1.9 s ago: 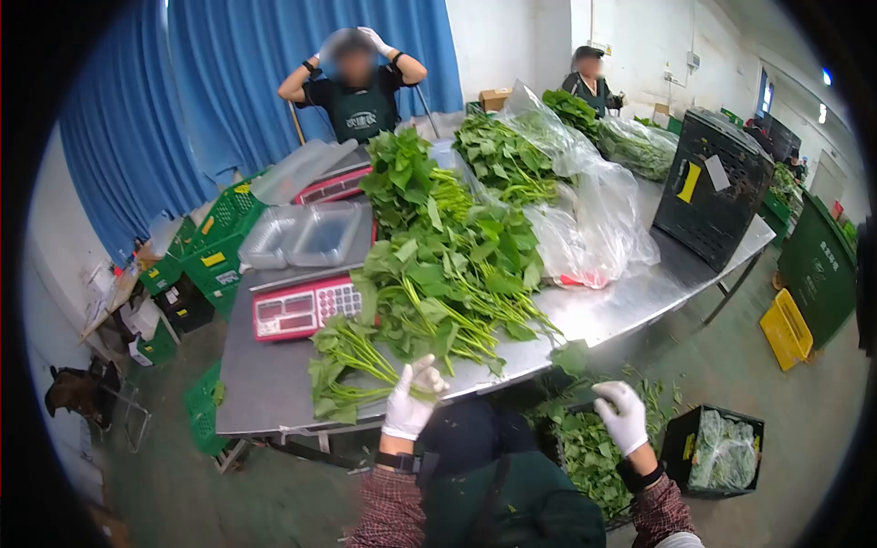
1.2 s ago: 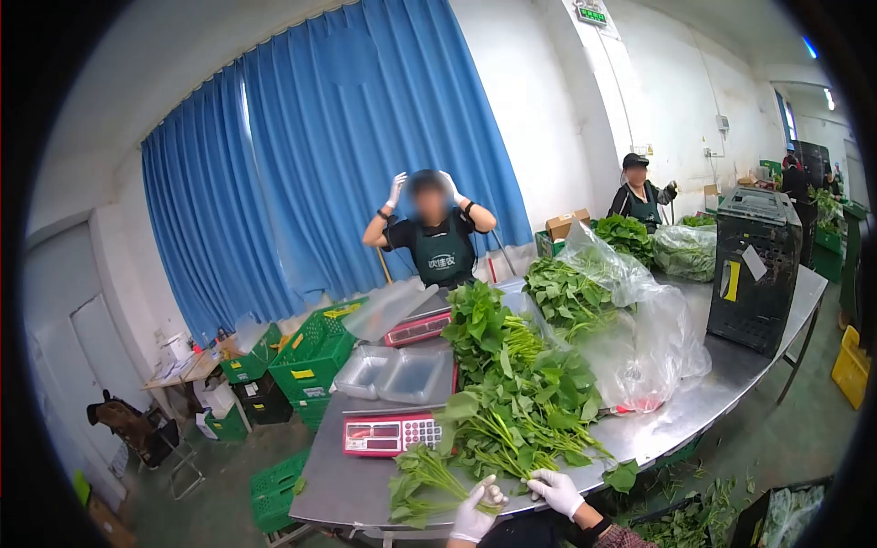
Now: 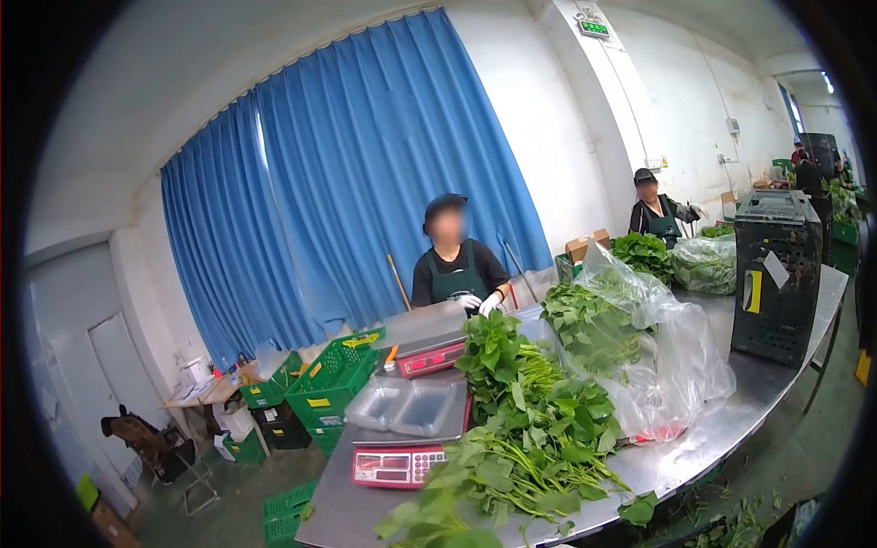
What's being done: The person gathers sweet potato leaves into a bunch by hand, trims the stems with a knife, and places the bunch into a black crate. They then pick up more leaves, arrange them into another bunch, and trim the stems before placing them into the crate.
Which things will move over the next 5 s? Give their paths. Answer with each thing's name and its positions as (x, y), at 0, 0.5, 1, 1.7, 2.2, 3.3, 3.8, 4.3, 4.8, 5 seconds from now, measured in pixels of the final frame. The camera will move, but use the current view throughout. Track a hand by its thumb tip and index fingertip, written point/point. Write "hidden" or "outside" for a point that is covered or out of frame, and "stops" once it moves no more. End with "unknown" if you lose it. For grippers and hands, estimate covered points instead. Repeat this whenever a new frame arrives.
bunch of sweet potato leaves: (444, 535) (470, 540) (441, 544) (438, 540) (465, 544) (444, 542) outside outside stops

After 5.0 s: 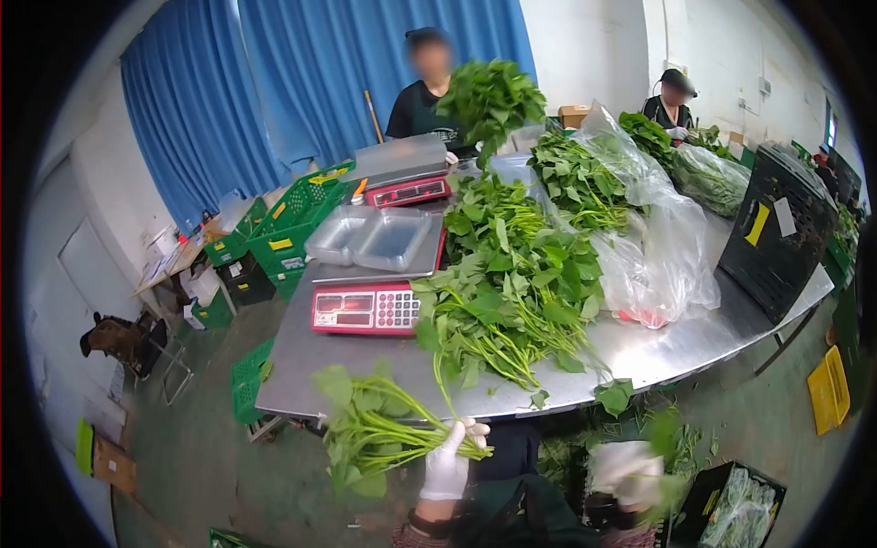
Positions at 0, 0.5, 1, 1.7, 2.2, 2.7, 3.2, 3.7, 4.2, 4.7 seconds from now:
bunch of sweet potato leaves: (386, 430) (424, 417) (432, 414) (393, 417) (393, 431) (407, 410) (397, 415) (384, 419) (370, 421) (333, 427)
left hand: (453, 423)/(467, 421) (498, 453)/(515, 452) (501, 472)/(511, 476) (464, 426)/(471, 419) (475, 430)/(482, 420) (482, 417)/(487, 414) (472, 432)/(479, 429) (446, 436)/(452, 429) (421, 447)/(431, 440) (379, 433)/(389, 433)
right hand: (622, 486)/(613, 485) (508, 433)/(518, 422) (525, 450)/(529, 440) (549, 366)/(540, 364) (502, 435)/(506, 423) (587, 433)/(592, 427) (493, 435)/(499, 433) (497, 416)/(497, 398) (520, 370)/(523, 362) (579, 357)/(584, 348)

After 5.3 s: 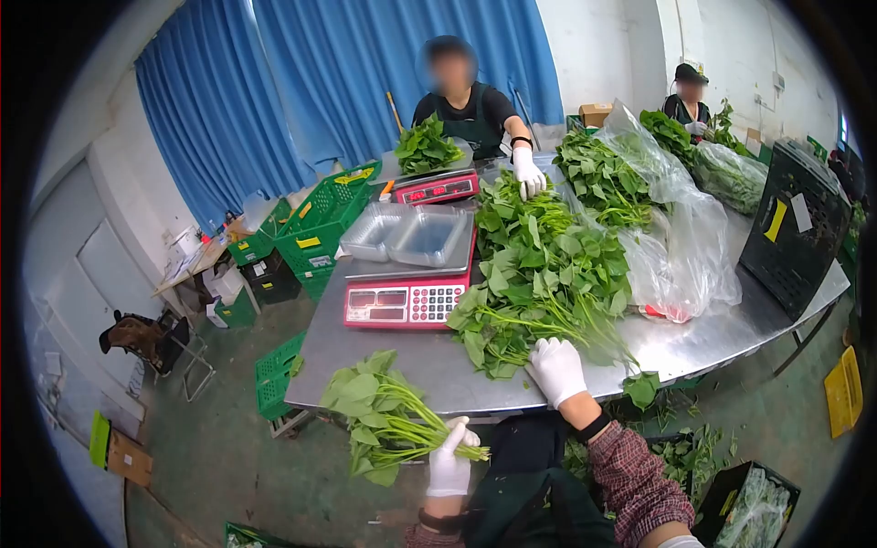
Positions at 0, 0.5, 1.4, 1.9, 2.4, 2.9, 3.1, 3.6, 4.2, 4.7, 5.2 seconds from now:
bunch of sweet potato leaves: (389, 421) (407, 411) (431, 398) (429, 407) (456, 401) (459, 397) (446, 389) (429, 404) (391, 416) (448, 397) (422, 416)
left hand: (458, 425)/(464, 420) (487, 415)/(488, 405) (511, 428)/(512, 414) (519, 436)/(517, 431) (532, 446)/(530, 442) (518, 438)/(523, 431) (503, 428)/(510, 418) (499, 411)/(500, 402) (462, 427)/(464, 422) (518, 428)/(521, 417) (497, 423)/(501, 418)
right hand: (531, 367)/(539, 364) (527, 372)/(526, 364) (523, 429)/(523, 424) (670, 422)/(636, 389) (549, 441)/(560, 442) (655, 405)/(656, 383) (536, 450)/(531, 426) (551, 476)/(555, 447) (559, 371)/(559, 366) (528, 438)/(530, 443) (578, 422)/(577, 406)

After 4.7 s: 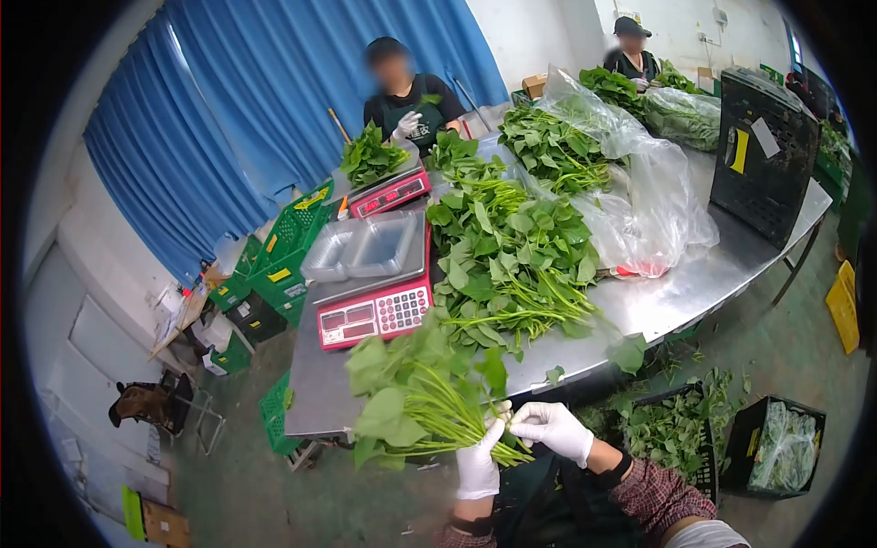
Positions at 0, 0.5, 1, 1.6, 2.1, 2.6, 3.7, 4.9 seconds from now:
bunch of sweet potato leaves: (422, 403) (403, 426) (396, 425) (382, 443) (404, 431) (404, 420) (421, 403) (385, 410)
left hand: (498, 421)/(500, 409) (478, 419)/(482, 413) (487, 430)/(491, 427) (444, 428)/(447, 417) (469, 411)/(473, 403) (483, 427)/(484, 418) (515, 411)/(517, 411) (455, 420)/(454, 408)
right hand: (512, 429)/(515, 433) (554, 407)/(550, 390) (500, 417)/(498, 390) (578, 310)/(581, 321) (527, 397)/(536, 391) (508, 436)/(507, 423) (551, 418)/(550, 393) (560, 341)/(567, 333)

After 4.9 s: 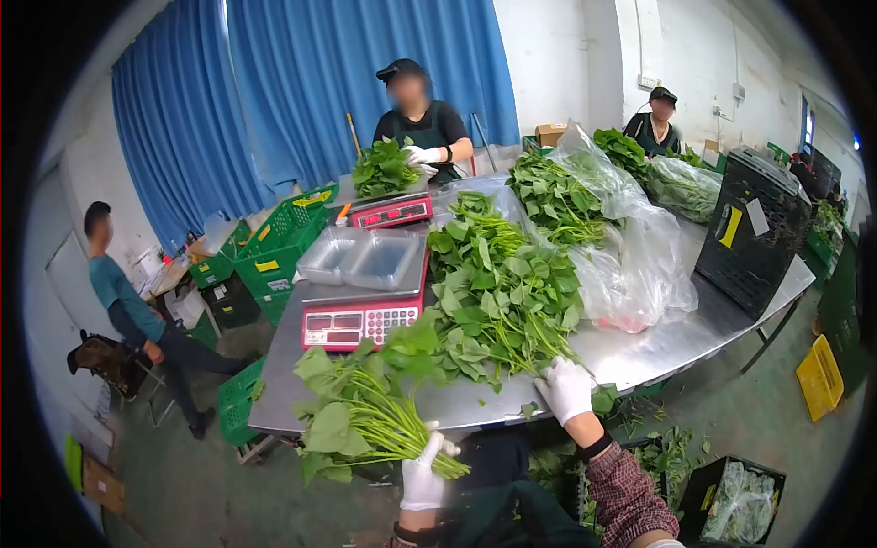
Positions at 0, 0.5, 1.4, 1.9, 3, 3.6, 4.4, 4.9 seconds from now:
bunch of sweet potato leaves: (367, 418) (398, 419) (377, 426) (377, 437) (402, 419) (383, 430) (389, 425) (418, 417)
left hand: (435, 437)/(434, 426) (474, 445)/(470, 439) (460, 436)/(450, 431) (480, 453)/(471, 440) (479, 439)/(476, 431) (451, 433)/(458, 438) (442, 423)/(441, 406) (492, 432)/(489, 422)
right hand: (540, 378)/(548, 372) (488, 453)/(492, 450) (666, 434)/(647, 454) (475, 440)/(481, 438) (502, 419)/(504, 410) (493, 455)/(491, 447) (582, 407)/(588, 396) (514, 435)/(513, 422)

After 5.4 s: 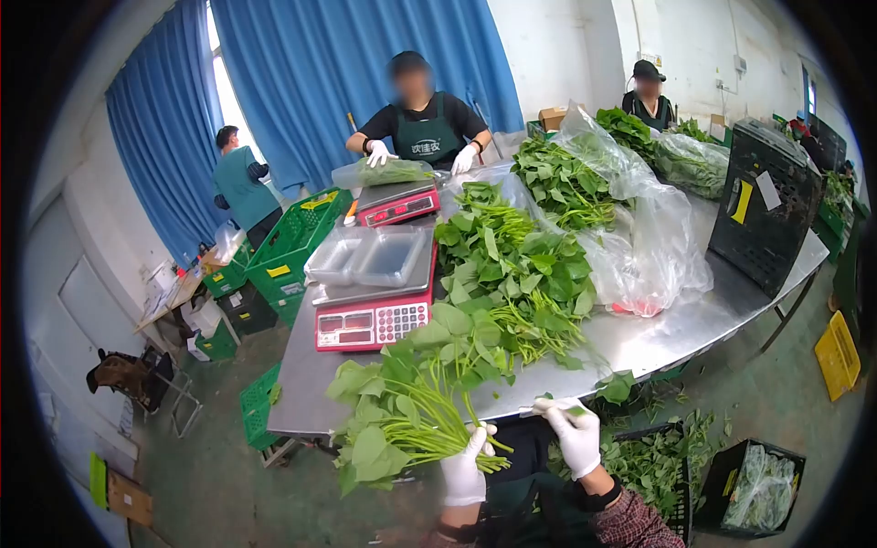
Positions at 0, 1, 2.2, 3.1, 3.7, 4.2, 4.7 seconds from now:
bunch of sweet potato leaves: (407, 421) (396, 416) (377, 421) (391, 425) (404, 415) (390, 423) (407, 430)
loose sweet potato sprig: hidden hidden (560, 226) (561, 295) (685, 369) hidden hidden
left hand: (481, 430)/(485, 430) (463, 427)/(468, 426) (448, 438)/(448, 428) (457, 435)/(459, 430) (472, 423)/(473, 419) (454, 437)/(455, 429) (497, 437)/(489, 429)
right hand: (545, 415)/(537, 408) (554, 413)/(543, 412) (576, 261)/(581, 254) (571, 303)/(576, 295) (721, 398)/(723, 374) (572, 344)/(577, 346) (511, 450)/(514, 441)

